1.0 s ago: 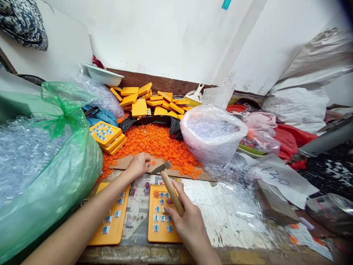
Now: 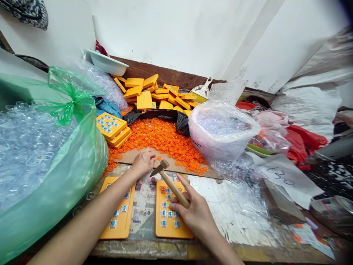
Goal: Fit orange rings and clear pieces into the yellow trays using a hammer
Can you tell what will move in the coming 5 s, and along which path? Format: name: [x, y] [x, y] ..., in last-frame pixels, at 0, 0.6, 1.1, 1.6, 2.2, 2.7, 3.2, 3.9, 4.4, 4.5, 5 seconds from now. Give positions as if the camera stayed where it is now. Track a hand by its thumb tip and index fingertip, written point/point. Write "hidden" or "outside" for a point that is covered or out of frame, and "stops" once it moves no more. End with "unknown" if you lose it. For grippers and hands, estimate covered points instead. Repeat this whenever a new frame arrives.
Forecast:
wooden-handled hammer: [178, 193] [180, 204] [206, 204] [192, 204] [202, 206] hidden hidden [213, 211] [200, 209] [208, 210] [215, 208]
orange ring: hidden hidden [159, 162] [169, 189] stops
left hand: [158, 158]/[155, 159] [157, 158]/[155, 159] [160, 167]/[165, 160] [168, 189]/[172, 174] [164, 163]/[166, 161] [165, 162]/[164, 161] [175, 192]/[179, 177] [174, 193]/[177, 175] [173, 190]/[176, 171] [174, 190]/[176, 171] [182, 165]/[182, 164]
right hand: [174, 204]/[177, 176] [176, 207]/[168, 177] [205, 210]/[203, 196] [201, 223]/[194, 200] [205, 222]/[201, 204] unknown

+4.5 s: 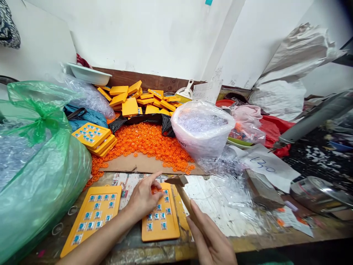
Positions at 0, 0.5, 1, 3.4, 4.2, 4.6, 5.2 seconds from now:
wooden-handled hammer: [190, 208] [199, 205] [197, 205] [188, 215] [221, 212] [199, 217] [195, 216]
left hand: [159, 193]/[161, 173] [168, 167]/[168, 166] [166, 175]/[170, 171] [164, 200]/[169, 180] [192, 220]/[196, 223] [166, 200]/[173, 190] [161, 199]/[167, 183]
right hand: [190, 225]/[186, 202] [196, 211]/[200, 198] [194, 213]/[198, 200] [195, 236]/[189, 213] [213, 211]/[225, 200] [199, 226]/[198, 208] [198, 232]/[194, 209]

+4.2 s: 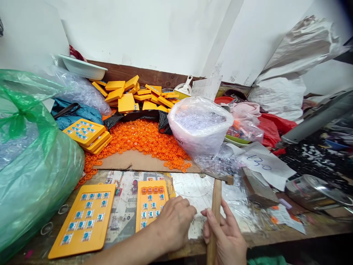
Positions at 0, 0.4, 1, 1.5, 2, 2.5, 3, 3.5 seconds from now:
wooden-handled hammer: [216, 210] [193, 215] [189, 214] [194, 206] [199, 205] [187, 209] hidden hidden
left hand: [186, 218]/[190, 220] [160, 197]/[168, 188] [155, 196]/[161, 180] [159, 194]/[162, 178] [170, 168]/[167, 168] [149, 202]/[156, 186] [148, 205]/[155, 186] [146, 197]/[153, 181]
right hand: [208, 209]/[220, 197] [193, 224]/[192, 206] [191, 230]/[188, 207] [189, 213]/[193, 197] [192, 206]/[200, 194] [183, 217]/[186, 201] unknown

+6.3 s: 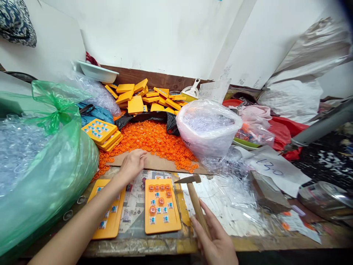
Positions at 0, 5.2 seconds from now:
left hand: [147, 158]/[148, 156] [162, 188]/[165, 174]

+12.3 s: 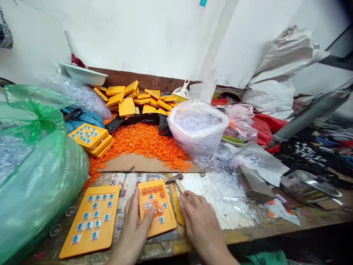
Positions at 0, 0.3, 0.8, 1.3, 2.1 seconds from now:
yellow tray with blue and clear pieces: [157, 207] [156, 204] [157, 198] [158, 196] [162, 203]
orange ring: [145, 191] [147, 185] [146, 180] [145, 180] [149, 184]
orange ring: [150, 191] [153, 186] [151, 179] [151, 178] [155, 183]
orange ring: [156, 189] [157, 186] [157, 178] [157, 177] [162, 182]
orange ring: [161, 188] [163, 187] [163, 177] [163, 176] [168, 181]
orange ring: [162, 195] [164, 194] [163, 185] [164, 183] [169, 189]
orange ring: [156, 202] [157, 199] [155, 192] [156, 192] [161, 198]
orange ring: [160, 210] [160, 207] [159, 200] [161, 199] [166, 207]
orange ring: hidden hidden [145, 211] [148, 212] [152, 220]
left hand: [150, 202]/[139, 189] [152, 192]/[137, 181] [154, 192]/[151, 184] [154, 191]/[151, 182] [161, 199]/[155, 186]
right hand: [184, 210]/[176, 198] [177, 216]/[165, 202] [188, 128]/[187, 123] [185, 116]/[187, 114] [184, 206]/[181, 194]

